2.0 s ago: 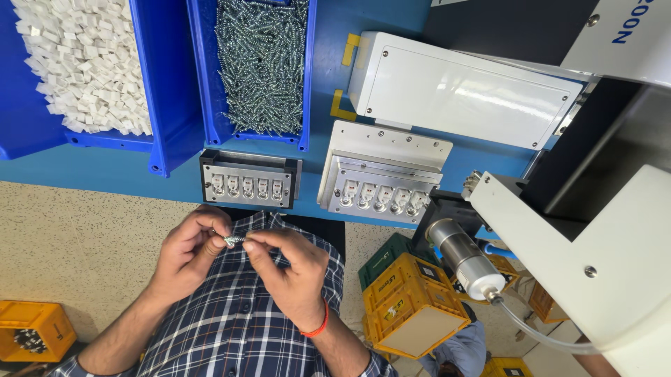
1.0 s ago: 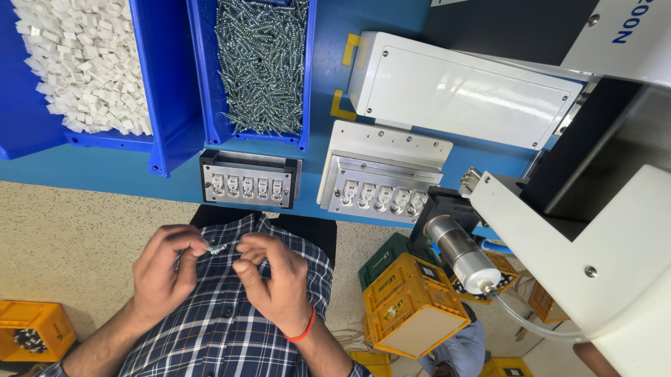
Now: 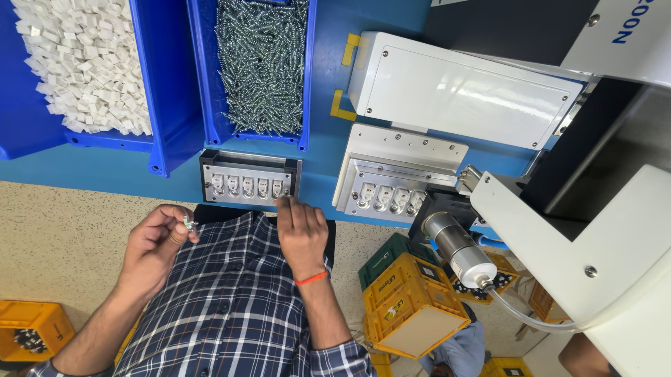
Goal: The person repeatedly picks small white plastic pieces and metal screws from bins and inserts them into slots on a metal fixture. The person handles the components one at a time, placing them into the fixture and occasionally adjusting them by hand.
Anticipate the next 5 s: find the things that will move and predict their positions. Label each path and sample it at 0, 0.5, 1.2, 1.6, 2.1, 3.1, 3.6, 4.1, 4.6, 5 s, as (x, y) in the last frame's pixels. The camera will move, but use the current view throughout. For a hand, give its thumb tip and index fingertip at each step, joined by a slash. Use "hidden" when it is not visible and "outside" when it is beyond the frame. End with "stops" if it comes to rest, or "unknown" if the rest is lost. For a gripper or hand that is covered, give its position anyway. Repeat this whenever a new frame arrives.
bunch of metal screws: (190, 223) (176, 218) (185, 213) (182, 214) (194, 218) (194, 202) (179, 209) (184, 208) (199, 222) hidden
left hand: (185, 227)/(188, 222) (174, 223)/(175, 217) (183, 216)/(185, 215) (179, 218)/(180, 214) (192, 221)/(195, 218) (195, 209)/(195, 204) (179, 217)/(178, 209) (180, 216)/(180, 209) (198, 231)/(197, 222) (199, 222)/(209, 210)
right hand: (280, 202)/(284, 201) (279, 200)/(278, 195) (283, 200)/(281, 197) (283, 199)/(281, 200) (217, 238)/(233, 221) (257, 212)/(262, 208) (260, 197)/(264, 195) (265, 200)/(263, 190) (199, 231)/(202, 217) (203, 238)/(201, 225)

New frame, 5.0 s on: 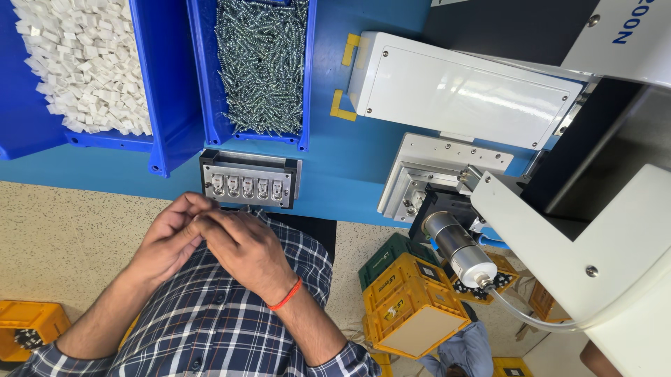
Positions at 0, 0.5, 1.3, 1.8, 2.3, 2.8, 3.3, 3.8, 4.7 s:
bunch of metal screws: hidden hidden (205, 225) (174, 206) (189, 219) (206, 221) (170, 203) (198, 214) hidden
left hand: (200, 220)/(210, 208) (208, 225)/(218, 209) (204, 226)/(209, 226) (174, 211)/(185, 210) (190, 225)/(198, 217) (202, 229)/(203, 216) (171, 206)/(180, 202) (199, 217)/(208, 215) (154, 222)/(155, 215)
right hand: (204, 235)/(202, 222) (216, 229)/(215, 214) (214, 235)/(220, 226) (247, 200)/(247, 195) (207, 225)/(211, 210) (209, 226)/(214, 220) (230, 196)/(234, 191) (206, 221)/(204, 211) (213, 194)/(213, 188)

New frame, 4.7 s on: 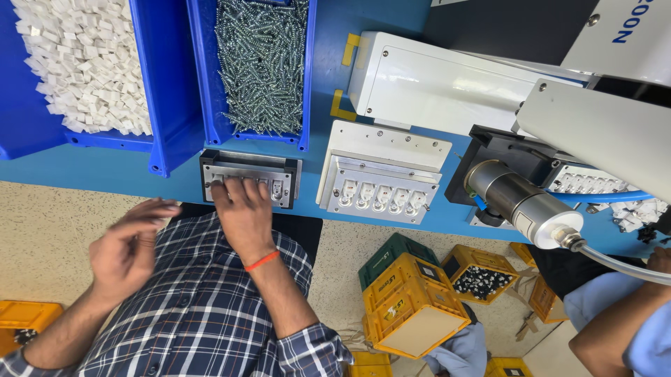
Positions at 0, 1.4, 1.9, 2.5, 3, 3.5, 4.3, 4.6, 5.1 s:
handful of small white plastic pieces: hidden (71, 100) (169, 220) (182, 214) (186, 215) (201, 217) (205, 215) (200, 215) (195, 214)
left hand: (158, 222)/(158, 215) (47, 89)/(69, 114) (150, 218)/(171, 219) (174, 214)/(185, 206) (184, 218)/(193, 209) (198, 220)/(206, 213) (203, 216)/(219, 209) (198, 215)/(217, 210) (191, 214)/(208, 214)
right hand: (217, 195)/(216, 189) (249, 258)/(258, 241) (168, 233)/(186, 210) (282, 202)/(283, 194) (278, 192)/(281, 186) (277, 192)/(280, 184) (265, 192)/(265, 184) stops

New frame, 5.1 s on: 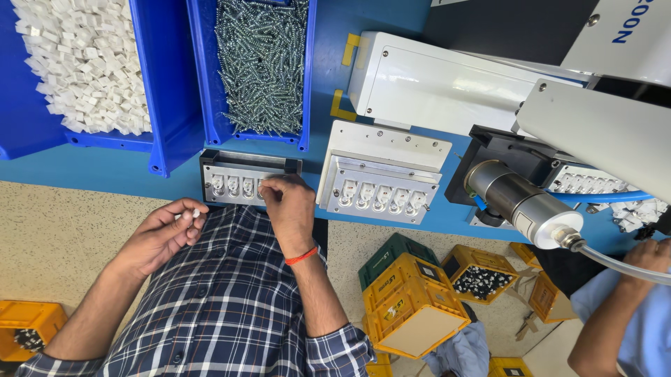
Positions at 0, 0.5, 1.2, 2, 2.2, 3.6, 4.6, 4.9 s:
handful of small white plastic pieces: (191, 214) (204, 212) (198, 212) (190, 212) (188, 211) (164, 199) hidden hidden
bunch of white switch assemblies: (247, 186) (247, 186) (247, 186) (247, 186) (247, 186) (247, 186) (214, 184) (187, 189)
left hand: (187, 214)/(204, 213) (197, 208)/(216, 216) (186, 206)/(205, 196) (195, 213)/(204, 216) (198, 211)/(211, 212) (170, 202)/(178, 195) (210, 196)/(206, 176) (204, 203)/(197, 182)
right hand: (262, 189)/(263, 184) (225, 213)/(229, 194) (246, 190)/(245, 183) (202, 229)/(200, 215) (218, 205)/(219, 196) (214, 196)/(208, 190) (216, 192)/(223, 173) (230, 201)/(235, 184)

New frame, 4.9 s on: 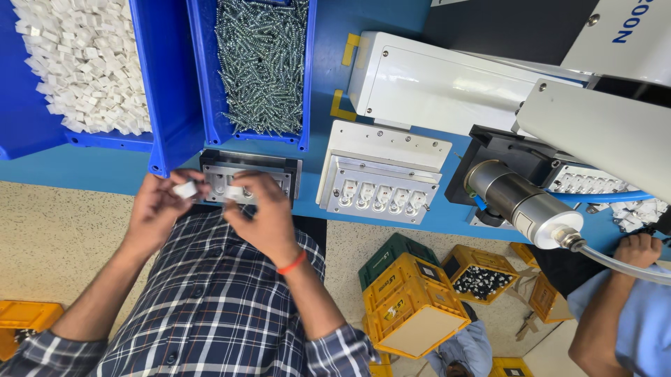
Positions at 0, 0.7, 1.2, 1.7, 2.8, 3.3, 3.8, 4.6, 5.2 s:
bunch of white switch assemblies: (187, 190) (198, 199) (168, 222) (9, 178) hidden hidden hidden hidden hidden
five-slot metal fixture plate: (247, 186) (247, 186) (247, 186) (247, 186) (437, 215) (472, 213) stops
five-slot metal fixture plate: (383, 197) (383, 197) (383, 197) (383, 197) (383, 197) (400, 214) (235, 205) (248, 189) (249, 186)
five-slot metal fixture plate: (590, 183) (590, 183) (590, 183) (590, 183) (590, 183) (590, 183) (579, 184) (393, 206) (378, 205)
left hand: (203, 203)/(196, 182) (184, 197)/(202, 189) (152, 204)/(171, 204) (62, 187)/(67, 173) (343, 246)/(338, 212) (373, 216)/(396, 188) (235, 225)/(237, 184) (267, 217)/(258, 184) (276, 221)/(275, 207)
right hand: (230, 202)/(235, 184) (268, 199)/(269, 185) (264, 198)/(270, 183) (47, 215)/(22, 197) (425, 226)/(446, 197) (473, 222)/(491, 209) (587, 195)/(594, 171) (385, 221)/(395, 177) (370, 223)/(374, 176)

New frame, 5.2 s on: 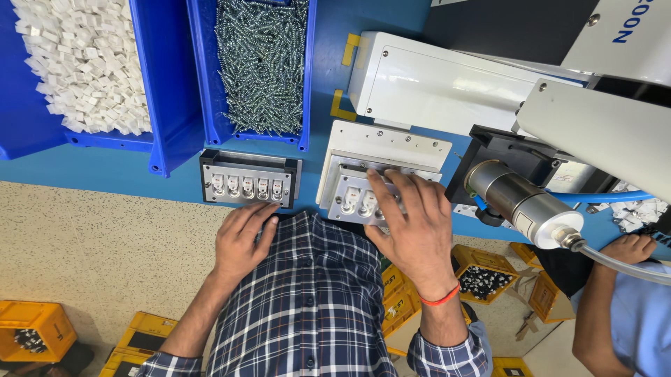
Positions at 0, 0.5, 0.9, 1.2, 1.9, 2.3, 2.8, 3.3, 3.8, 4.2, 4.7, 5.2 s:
five-slot metal fixture plate: (377, 203) (386, 190) stops
bunch of metal screws: hidden hidden hidden hidden (262, 78) (252, 91) (241, 184) (225, 233) (196, 210) (191, 214) (230, 221) (209, 209)
left hand: (276, 220)/(275, 205) (285, 221)/(285, 207) (279, 230)/(279, 216) (277, 182)/(279, 164) (259, 86)/(254, 76) (234, 76)/(257, 85) (233, 175)/(248, 187) (223, 233)/(233, 236) (190, 207)/(207, 216) (190, 215)/(200, 221) (230, 226)/(236, 230) (208, 213)/(219, 206)
right hand: (369, 222)/(373, 174) (382, 223)/(419, 182) (540, 124)/(579, 101) (567, 116)/(618, 92) (417, 253)/(421, 247) (371, 256)/(375, 252) (280, 269)/(294, 251) (230, 265)/(227, 249) (276, 217)/(278, 211) (279, 195)/(279, 188) (236, 234)/(237, 224) (258, 202)/(263, 195)

